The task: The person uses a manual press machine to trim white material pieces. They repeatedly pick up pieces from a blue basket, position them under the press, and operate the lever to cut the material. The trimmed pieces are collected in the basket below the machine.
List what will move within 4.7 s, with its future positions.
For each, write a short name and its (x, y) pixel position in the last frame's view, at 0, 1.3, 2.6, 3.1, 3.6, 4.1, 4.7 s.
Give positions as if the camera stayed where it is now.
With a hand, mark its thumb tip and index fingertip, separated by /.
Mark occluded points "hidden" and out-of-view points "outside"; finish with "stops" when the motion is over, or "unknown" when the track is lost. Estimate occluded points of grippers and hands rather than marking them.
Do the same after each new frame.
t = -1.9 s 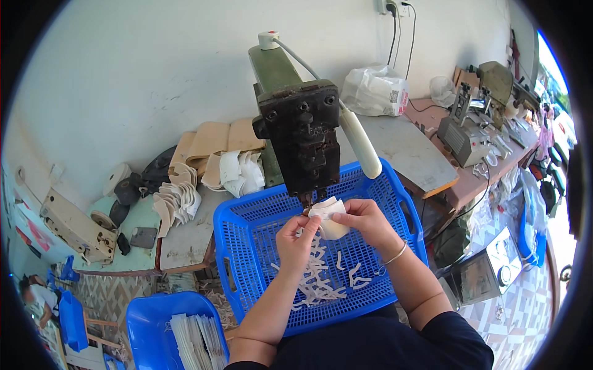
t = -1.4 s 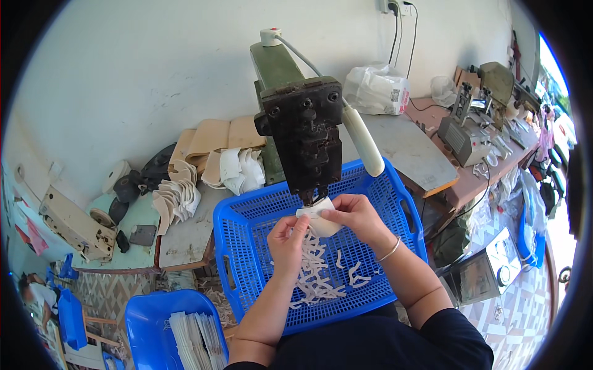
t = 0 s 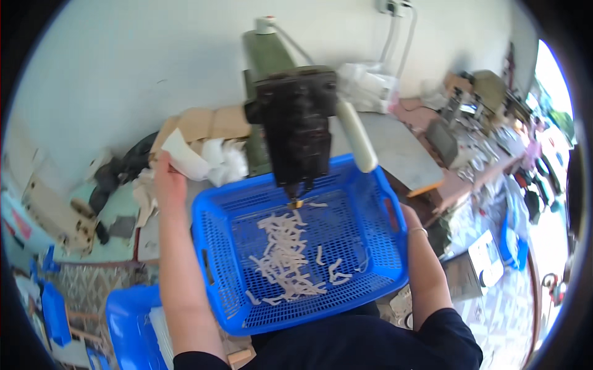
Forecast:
single white material piece: (185, 155) (217, 154) hidden hidden hidden hidden hidden
stack of white curved pieces: (222, 161) (222, 161) (221, 157) (214, 194) (244, 223) (247, 221) (249, 219)
bunch of white trimming scraps: (287, 259) (287, 259) (287, 259) (287, 259) (287, 259) (312, 280) (410, 240)
left hand: (171, 154)/(173, 150) (213, 263)/(199, 251) (216, 153)/(205, 152) (232, 218)/(203, 186) (263, 238)/(237, 214) (267, 237)/(238, 214) (267, 239)/(249, 211)
right hand: (401, 195)/(389, 197) (379, 172)/(368, 178) (229, 150)/(243, 156) (230, 211)/(238, 188) (281, 224)/(293, 207) (326, 289)/(315, 287) (418, 253)/(421, 226)

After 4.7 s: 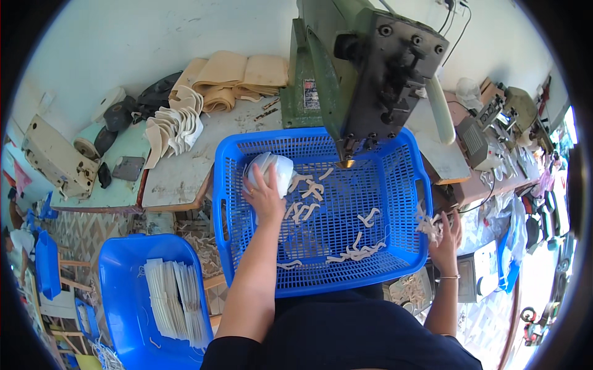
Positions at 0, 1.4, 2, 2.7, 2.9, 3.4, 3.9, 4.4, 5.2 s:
blue perforated plastic basket: (322, 213) hidden (551, 286) (461, 281) (410, 248) (347, 233) (338, 221) (337, 217) (355, 220)
stack of white curved pieces: (270, 174) (319, 269) (309, 270) (392, 257) (351, 209) (299, 213) (298, 202) stops
stack of cream curved pieces: (173, 127) (173, 127) (173, 127) (173, 127) (173, 127) (173, 127) (173, 127) (183, 114) (274, 194)
left hand: (282, 198)/(269, 165) (309, 276)/(311, 245) (302, 279)/(306, 250) (382, 262)/(388, 219) (343, 217)/(342, 175) (303, 216)/(289, 189) (200, 126)/(158, 114) (197, 134)/(184, 111) (268, 235)/(279, 214)

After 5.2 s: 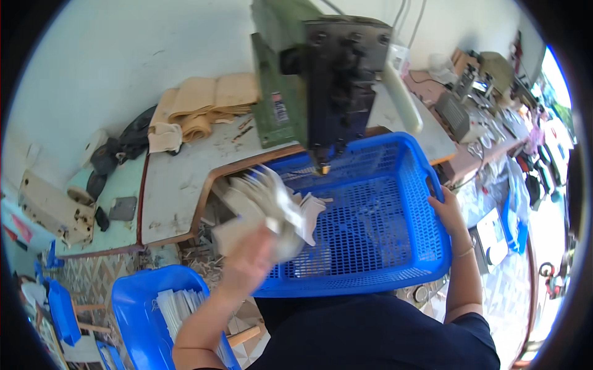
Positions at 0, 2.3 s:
stack of cream curved pieces: (262, 211) (384, 250)
small bunch of cream pieces: (165, 138) (322, 234)
left hand: (265, 251)/(270, 230) (329, 248)/(336, 230)
right hand: (430, 200)/(433, 189) (442, 213)/(442, 199)

